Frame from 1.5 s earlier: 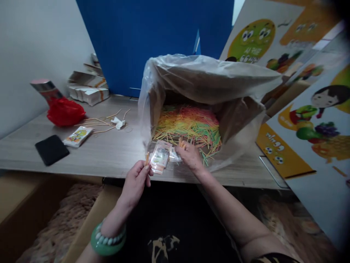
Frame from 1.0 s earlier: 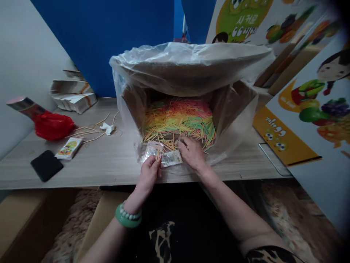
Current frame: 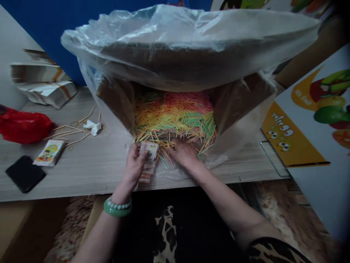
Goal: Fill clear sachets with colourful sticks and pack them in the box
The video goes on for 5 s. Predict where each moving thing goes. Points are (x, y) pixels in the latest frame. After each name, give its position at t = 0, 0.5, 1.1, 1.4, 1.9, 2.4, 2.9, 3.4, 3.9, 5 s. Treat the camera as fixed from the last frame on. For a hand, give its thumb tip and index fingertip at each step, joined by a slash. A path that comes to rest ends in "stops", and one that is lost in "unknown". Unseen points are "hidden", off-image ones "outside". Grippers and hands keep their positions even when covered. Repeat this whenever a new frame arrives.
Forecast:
clear printed sachet: (149, 153) (147, 158) (150, 159) (157, 164) (162, 163) (170, 167) (149, 173) (151, 170) (159, 169) (151, 158)
bunch of orange and pink sticks: hidden hidden (174, 148) (177, 148) (174, 150) (170, 152) (173, 153) (176, 154) (178, 154) (172, 154)
left hand: (151, 151)/(147, 150) (150, 155)/(150, 149) (153, 156)/(153, 156) (159, 159)/(158, 162) (160, 166)/(166, 166) (172, 163)/(173, 166) (153, 170)/(153, 165) (155, 164)/(155, 163) (164, 165)/(165, 163) (151, 151)/(151, 150)
right hand: (171, 147)/(173, 146) (173, 145)/(169, 142) (174, 148)/(171, 147) (175, 151)/(171, 149) (169, 158)/(162, 154) (166, 150)/(164, 148) (172, 154)/(173, 154) (179, 145)/(177, 145) (175, 154)/(175, 155) (169, 155)/(167, 151)

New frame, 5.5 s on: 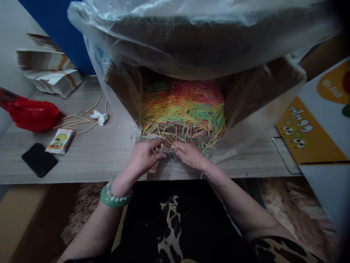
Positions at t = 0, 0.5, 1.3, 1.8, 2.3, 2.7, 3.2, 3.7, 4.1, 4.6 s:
clear printed sachet: (159, 150) (162, 152) (168, 156) (173, 159) (172, 159) (171, 156) (174, 157) (173, 157) (171, 155) (153, 150)
bunch of orange and pink sticks: (174, 148) (180, 147) (191, 138) (180, 142) (175, 144) (173, 149) (177, 139) (174, 149) (172, 148) (156, 147)
right hand: (173, 150)/(175, 154) (179, 149)/(175, 148) (186, 129)/(187, 132) (180, 130)/(182, 133) (174, 136)/(176, 139) (170, 138)/(173, 141) (180, 127)/(181, 131) (170, 141)/(174, 145) (169, 139)/(165, 142) (178, 138)/(172, 136)

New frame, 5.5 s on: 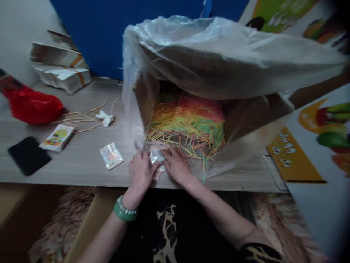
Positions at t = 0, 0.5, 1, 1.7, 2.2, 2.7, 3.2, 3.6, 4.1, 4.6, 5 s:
clear printed sachet: (156, 156) (159, 155) (164, 153) (175, 151) (172, 152) (170, 157) (166, 156) (168, 157) (174, 166) (170, 157) (172, 150)
bunch of green and yellow sticks: hidden hidden hidden hidden hidden (182, 149) (179, 152) (177, 154) (180, 152) (172, 151) (173, 151)
right hand: (168, 159)/(164, 152) (192, 131)/(187, 131) (184, 126)/(182, 125) (175, 150)/(172, 150) (178, 153)/(174, 151) (182, 149)/(179, 148) (173, 159)/(172, 161) (178, 153)/(176, 154) (181, 139)/(182, 143) (173, 146)/(168, 146) (176, 152)/(179, 157)

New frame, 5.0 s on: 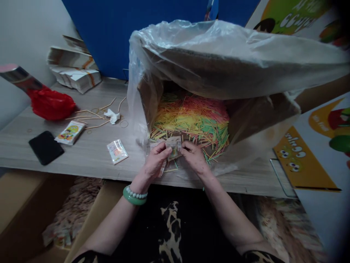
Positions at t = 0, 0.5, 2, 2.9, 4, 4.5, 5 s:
clear printed sachet: (173, 148) (125, 154) (116, 153) stops
clear printed sachet: hidden (158, 156) (157, 154) (188, 156) (172, 160) (174, 162) (174, 162)
bunch of green and yellow sticks: (173, 148) (126, 155) (116, 154) stops
bunch of yellow and green sticks: hidden hidden (173, 121) hidden (201, 139) (186, 146) (184, 148)
left hand: (174, 148)/(175, 144) (128, 146)/(128, 149) (155, 149)/(153, 148) (192, 157)/(194, 158) (177, 157)/(172, 161) stops
right hand: (177, 150)/(180, 155) (166, 158)/(166, 154) (175, 124)/(172, 122) (180, 152)/(178, 152) (198, 136)/(199, 137) (189, 138)/(189, 140) (186, 142)/(185, 143)

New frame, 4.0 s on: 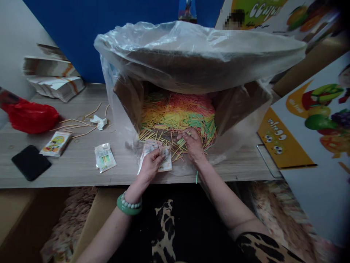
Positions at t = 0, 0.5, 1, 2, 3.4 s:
clear printed sachet: (163, 159) (166, 161) (165, 161) (160, 152) (104, 155)
bunch of yellow and green sticks: (186, 135) (171, 144) (169, 146) (159, 153) (103, 157)
left hand: (166, 156)/(162, 160) (169, 156)/(164, 161) (167, 156)/(162, 163) (158, 150)/(161, 148) (103, 157)/(101, 152)
right hand: (184, 132)/(185, 134) (173, 135)/(173, 137) (170, 139)/(169, 141) (166, 152)/(165, 151) (161, 148)/(160, 151)

